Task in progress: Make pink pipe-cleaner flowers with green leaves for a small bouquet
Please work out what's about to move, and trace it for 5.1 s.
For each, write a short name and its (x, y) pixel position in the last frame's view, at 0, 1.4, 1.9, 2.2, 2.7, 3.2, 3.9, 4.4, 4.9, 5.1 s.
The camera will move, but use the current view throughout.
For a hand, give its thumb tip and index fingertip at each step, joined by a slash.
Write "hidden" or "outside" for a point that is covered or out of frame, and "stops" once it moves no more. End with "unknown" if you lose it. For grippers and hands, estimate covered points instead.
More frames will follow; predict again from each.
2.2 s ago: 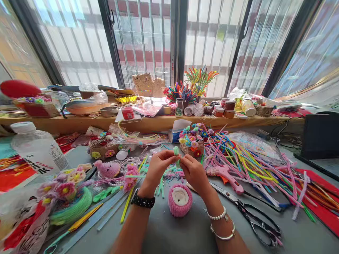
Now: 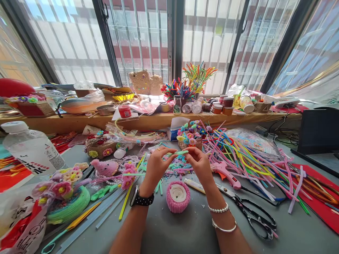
small green pipe-cleaner leaf: (181, 152) (183, 155) (163, 147) hidden hidden hidden hidden hidden hidden hidden
folded green pipe-cleaner piece: hidden hidden hidden hidden hidden hidden (151, 141) (151, 148) (153, 160) (157, 159)
left hand: (177, 155)/(178, 153) (185, 160)/(184, 160) (165, 152)/(164, 152) (160, 166)/(160, 159) (152, 168)/(157, 166) (152, 163)/(155, 158) (156, 147)/(153, 141) (153, 156)/(151, 149) (149, 166)/(151, 162) (148, 166)/(151, 164)
right hand: (186, 154)/(184, 152) (184, 155)/(182, 154) (184, 156)/(181, 153) (183, 157)/(180, 155) (183, 157)/(180, 156) (182, 159)/(178, 158) (177, 160)/(174, 160) stops

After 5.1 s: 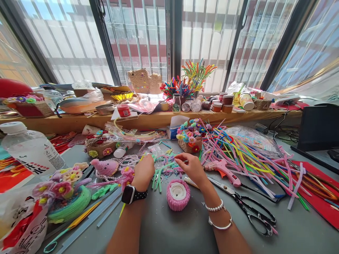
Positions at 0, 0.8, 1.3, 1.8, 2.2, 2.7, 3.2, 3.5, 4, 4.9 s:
folded green pipe-cleaner piece: (157, 157) (175, 150) (176, 149) (170, 151) (175, 146) (174, 146) (175, 155) (175, 155) (182, 163) (177, 159)
light green pipe cleaner: hidden (183, 146) (180, 153) (194, 146) (193, 146) (193, 148) (190, 150) (191, 151) (185, 151) (185, 149)
left hand: (147, 165)/(151, 163) (179, 158)/(177, 150) (178, 156)/(177, 152) (172, 148)/(171, 149) (177, 150)/(176, 149) (177, 152)/(178, 151) (181, 155)/(182, 154) (183, 156)/(185, 151) (184, 151)/(187, 148) (178, 148)/(184, 147)
right hand: (177, 159)/(174, 160) (179, 156)/(178, 157) (179, 155)/(178, 157) (198, 145)/(199, 145) (198, 146)/(199, 145) (194, 148)/(195, 148) (190, 150)/(191, 151) stops

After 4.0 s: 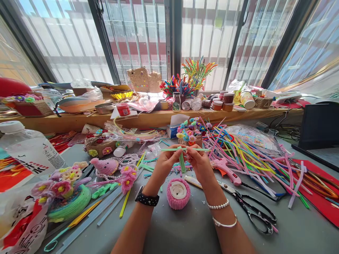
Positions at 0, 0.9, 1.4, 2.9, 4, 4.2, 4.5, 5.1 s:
folded green pipe-cleaner piece: (182, 162) (177, 158) (179, 151) (180, 154) (184, 156) (181, 155) (181, 151) (183, 152)
light green pipe cleaner: (185, 150) (185, 148) (183, 149) (181, 150) (191, 146) (191, 147) (185, 142) (190, 147)
left hand: (184, 150)/(187, 147) (178, 147)/(184, 146) (181, 150)/(186, 153) (180, 153)/(178, 163) (186, 163)/(179, 167) (185, 158)/(182, 154) stops
right hand: (189, 149)/(190, 154) (190, 148)/(189, 152) (186, 148)/(187, 154) (185, 150)/(183, 153) (189, 148)/(187, 151) (192, 146)/(190, 150) (192, 146)/(189, 148) (185, 150)/(185, 154)

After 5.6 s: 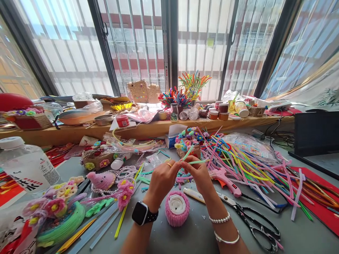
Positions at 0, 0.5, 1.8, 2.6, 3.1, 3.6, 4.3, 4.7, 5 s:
folded green pipe-cleaner piece: (181, 162) (180, 166) (182, 164) (183, 164) (175, 178) (182, 165) (175, 185) (183, 165) (174, 181)
left hand: (180, 168)/(179, 168) (180, 168)/(180, 168) (184, 164)/(182, 170) (182, 168)/(181, 165) (184, 165)/(183, 173) (185, 167)/(185, 164) (187, 170)/(187, 177) (185, 167)/(185, 166) (184, 168)/(184, 169)

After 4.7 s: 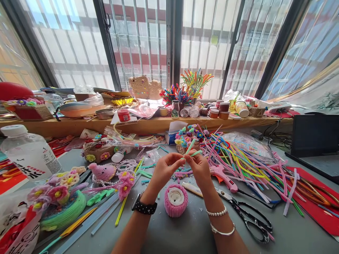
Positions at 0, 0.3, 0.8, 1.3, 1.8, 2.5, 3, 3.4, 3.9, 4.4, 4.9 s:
folded green pipe-cleaner piece: (183, 159) (173, 173) (176, 175) (171, 168) (170, 167) (169, 168) (167, 166) (165, 166) (173, 171) (177, 178) (177, 182)
light green pipe cleaner: (190, 150) (186, 150) (181, 151) (167, 147) (162, 147) (162, 147) (158, 148) (161, 146) (180, 151) stops
left hand: (185, 161)/(185, 160) (184, 162)/(184, 163) (186, 162)/(183, 167) (172, 152)/(171, 157) (167, 149)/(168, 153) (167, 150)/(167, 153) (163, 149)/(164, 152) (165, 149)/(165, 154) (182, 158)/(181, 165) (179, 156)/(179, 159) (179, 156)/(182, 160)
right hand: (186, 156)/(186, 159) (185, 156)/(184, 160) (188, 154)/(185, 154) (183, 156)/(183, 161) (177, 163)/(178, 170) (174, 163)/(177, 169) (177, 162)/(174, 163) (173, 170)/(172, 169) (174, 167)/(172, 172) (181, 161)/(170, 175) (180, 163)/(169, 174)

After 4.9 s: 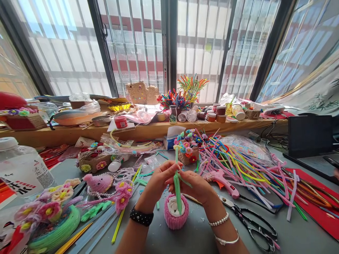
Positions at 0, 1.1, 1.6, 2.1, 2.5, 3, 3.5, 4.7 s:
folded green pipe-cleaner piece: (177, 192) (176, 186) (170, 187) (173, 188) (177, 181) (181, 172) (184, 170) (176, 175)
light green pipe cleaner: (177, 159) (175, 158) (176, 158) (168, 161) (168, 161) (182, 159) (186, 158) (180, 161)
left hand: (179, 164)/(181, 167) (177, 162)/(176, 168) (177, 163)/(177, 168) (170, 159)/(169, 159) (169, 159)/(167, 160) (178, 164)/(180, 163) (185, 167)/(188, 167) (181, 170)/(183, 176)
right hand: (180, 171)/(168, 183) (174, 175)/(166, 181) (172, 178)/(176, 188) (172, 177)/(175, 187) (178, 169)/(178, 178) (185, 162)/(180, 164) (188, 161)/(184, 160) (187, 165)/(183, 168)

